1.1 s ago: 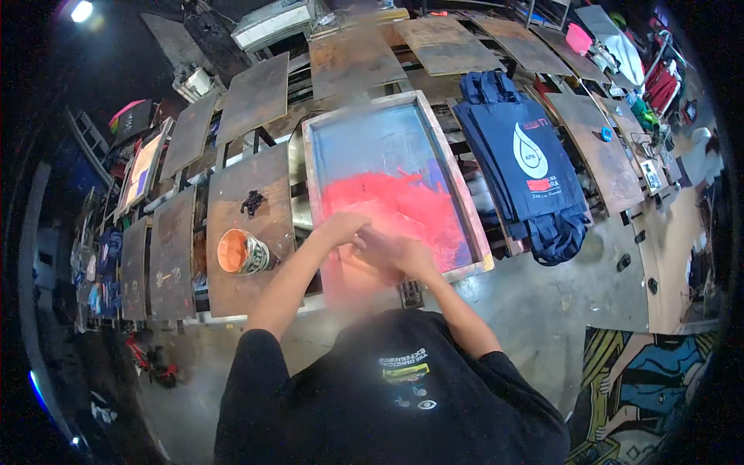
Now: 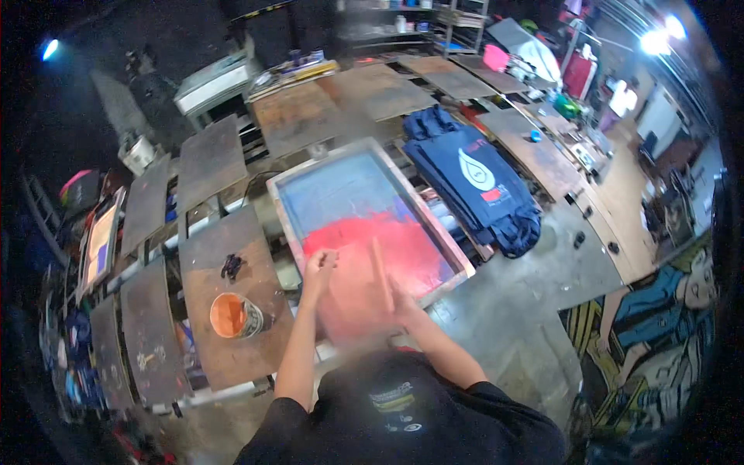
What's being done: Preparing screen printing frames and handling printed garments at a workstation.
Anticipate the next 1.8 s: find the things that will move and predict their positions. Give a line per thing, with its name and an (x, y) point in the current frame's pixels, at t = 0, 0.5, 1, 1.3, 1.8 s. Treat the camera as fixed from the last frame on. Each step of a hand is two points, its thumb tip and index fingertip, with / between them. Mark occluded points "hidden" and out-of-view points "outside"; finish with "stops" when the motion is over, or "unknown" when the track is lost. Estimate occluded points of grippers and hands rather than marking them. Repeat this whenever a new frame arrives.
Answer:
wooden squeegee: (381, 276) (392, 256) (358, 302) (373, 285) (377, 279)
left hand: (333, 254)/(337, 255) (345, 251)/(341, 243) (352, 305)/(348, 282) (355, 289)/(353, 269) (368, 289)/(362, 267)
right hand: (380, 284)/(371, 284) (388, 272)/(404, 262) (369, 303)/(377, 293) (381, 293)/(387, 274) (392, 289)/(391, 266)

